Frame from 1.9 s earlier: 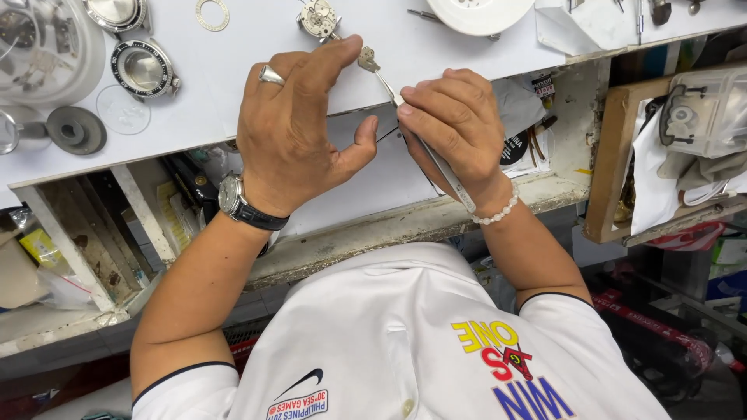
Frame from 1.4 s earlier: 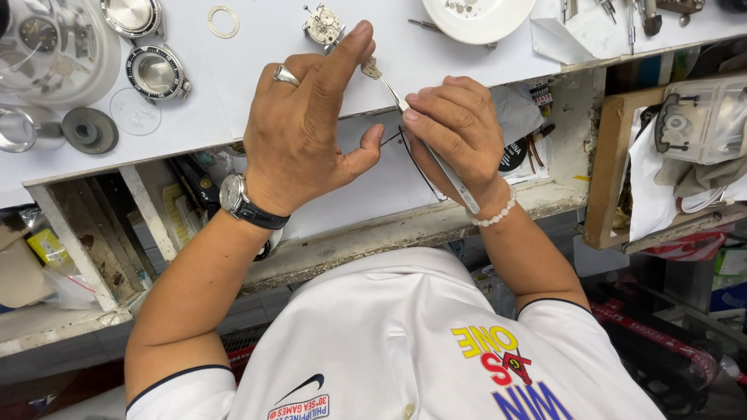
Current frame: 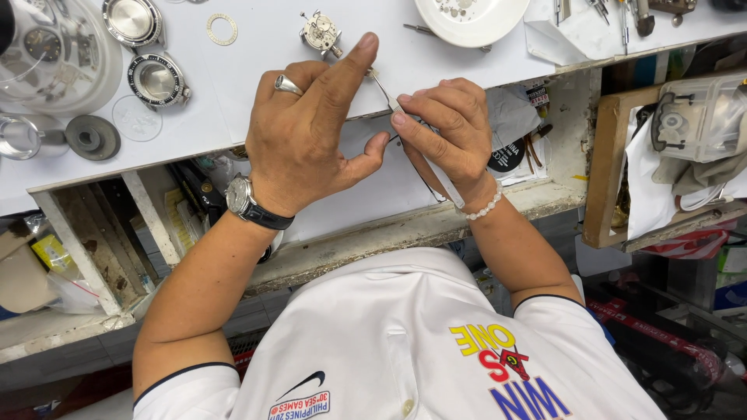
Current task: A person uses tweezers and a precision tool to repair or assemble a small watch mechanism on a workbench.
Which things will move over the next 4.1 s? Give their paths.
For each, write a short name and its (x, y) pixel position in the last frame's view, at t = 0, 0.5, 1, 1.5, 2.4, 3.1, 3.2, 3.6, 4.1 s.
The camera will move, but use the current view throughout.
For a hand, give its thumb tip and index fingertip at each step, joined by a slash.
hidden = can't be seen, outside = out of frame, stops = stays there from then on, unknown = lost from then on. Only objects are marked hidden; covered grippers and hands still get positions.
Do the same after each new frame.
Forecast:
steel tweezers: (420, 144) (473, 120) (579, 49) (575, 46) (446, 121) (427, 120) (405, 125) (392, 122) (388, 120)
watch movement in metal holder: (319, 33) (319, 33) (319, 33) (319, 33) (319, 33) (328, 38) (330, 42) stops
small flat metal watch bridge plate: hidden (422, 24) outside stops
left hand: (383, 122)/(365, 47) (384, 121)/(336, 47) (386, 118)/(354, 50) (384, 118)/(354, 47) (361, 88)/(254, 15) (332, 61)/outside (334, 66)/outside (332, 69)/(284, 2) (328, 72)/(288, 5)
right hand: (407, 118)/(394, 118) (451, 85)/(455, 86) (539, 26)/(553, 21) (537, 18)/(551, 16) (415, 100)/(419, 90) (401, 101)/(414, 95) (385, 109)/(388, 101) (375, 103)/(374, 98) (375, 105)/(369, 100)

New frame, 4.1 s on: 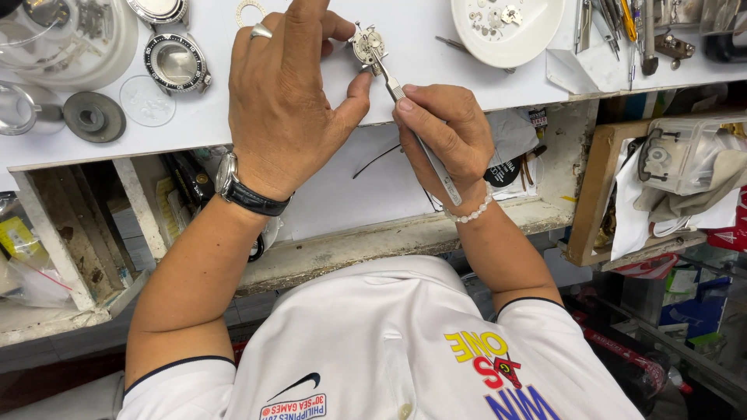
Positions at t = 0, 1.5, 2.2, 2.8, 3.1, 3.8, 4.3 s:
steel tweezers: (417, 128) (435, 124) (450, 127) (489, 133) (439, 127) (435, 124) (494, 121)
left hand: (359, 74)/(336, 1) (361, 80)/(347, 1) (363, 78)/outside (359, 72)/outside (360, 74)/outside (360, 76)/outside (356, 71)/outside
right hand: (402, 112)/(403, 107) (406, 105)/(419, 95) (422, 104)/(436, 91) (462, 105)/(475, 96) (410, 108)/(423, 97) (410, 106)/(419, 97) (469, 97)/(486, 87)

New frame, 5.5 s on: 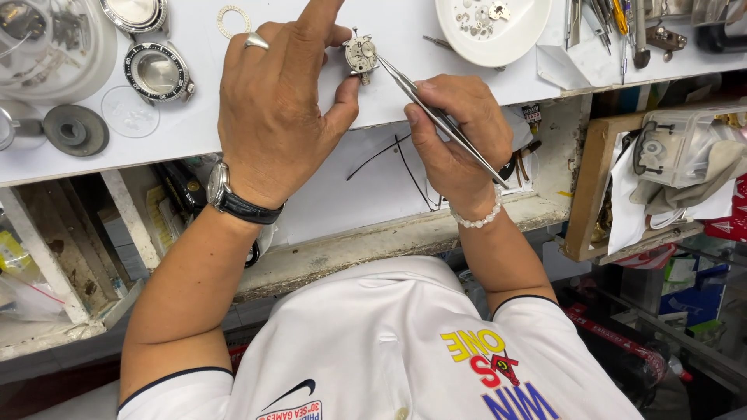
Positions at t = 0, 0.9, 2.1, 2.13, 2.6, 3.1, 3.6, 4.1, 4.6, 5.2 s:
steel tweezers: (444, 123) (496, 117) (505, 150) (527, 158) (535, 97) (542, 42) outside stops
watch movement in metal holder: (360, 55) (363, 52) (357, 50) (357, 50) (361, 57) (354, 60) (346, 62) stops
green-banded precision screwdriver: (447, 45) (447, 45) (447, 45) (447, 45) (447, 45) (447, 45) (460, 71) (472, 96) (469, 101) (392, 27)
left hand: (338, 75)/outside (340, 72)/outside (379, 75)/outside (374, 73)/outside (377, 71)/outside (359, 72)/outside (343, 74)/outside (352, 74)/outside (357, 74)/outside (359, 80)/outside
right hand: (414, 104)/(424, 94) (473, 93)/(490, 80) (487, 136)/(483, 110) (515, 136)/(506, 111) unknown

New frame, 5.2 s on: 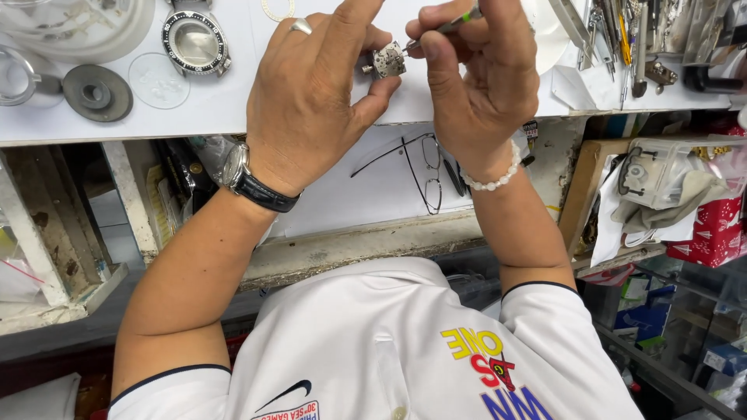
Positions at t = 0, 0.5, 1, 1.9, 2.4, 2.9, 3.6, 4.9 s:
green-banded precision screwdriver: (447, 28) (432, 33) (427, 30) (432, 37) (433, 32) stops
left hand: (391, 77)/outside (388, 77)/outside (393, 78)/outside (390, 77)/(384, 23) (389, 73)/(382, 53) stops
right hand: (436, 36)/outside (426, 44)/outside (416, 31)/(460, 1) (410, 37)/(449, 15) (427, 35)/(457, 7) (421, 27)/(456, 0) (433, 37)/(468, 9) (423, 27)/(463, 2)

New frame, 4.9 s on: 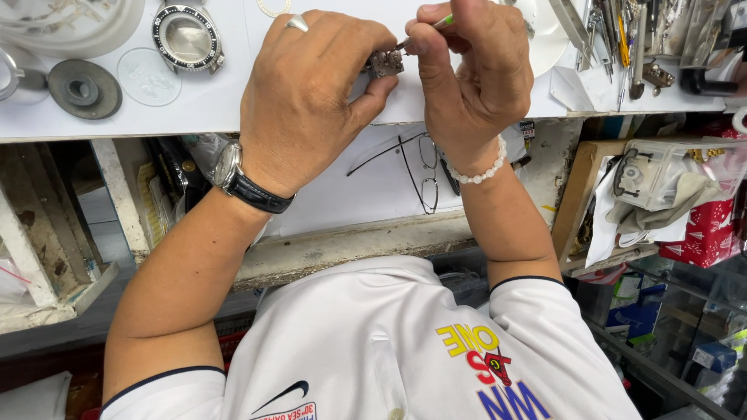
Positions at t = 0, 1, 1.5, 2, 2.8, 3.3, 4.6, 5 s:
right hand: (423, 27)/(465, 2) (438, 33)/(454, 7) (428, 37)/(458, 10) (422, 21)/outside (425, 25)/(460, 6) (418, 28)/(457, 4) (430, 27)/outside (420, 24)/(458, 1)

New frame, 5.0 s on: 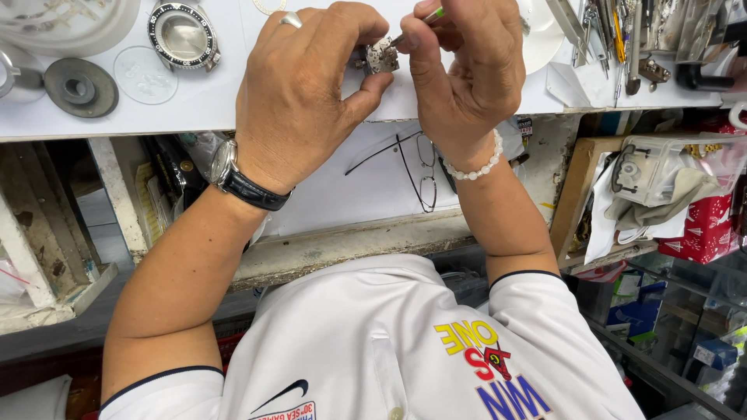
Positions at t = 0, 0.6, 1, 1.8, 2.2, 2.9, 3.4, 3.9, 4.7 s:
watch movement in metal holder: (382, 57) (383, 57) (382, 57) (382, 59) (381, 58) (406, 53) (409, 56) (398, 48) (389, 54)
green-banded precision screwdriver: (425, 22) (415, 30) (429, 24) (428, 21) (423, 21) (479, 94) (460, 47) (460, 47) hidden
left hand: (383, 74)/(371, 41) (385, 76)/(373, 35) (385, 74)/(373, 37) (388, 73)/(372, 36) (386, 74)/(374, 37) (411, 62)/(396, 22) (409, 70)/(402, 27) (402, 59)/(395, 18) (394, 74)/(383, 30)
right hand: (415, 19)/outside (416, 31)/(446, 2) (431, 25)/outside (426, 22)/outside (431, 23)/outside (519, 89)/(512, 82) unknown

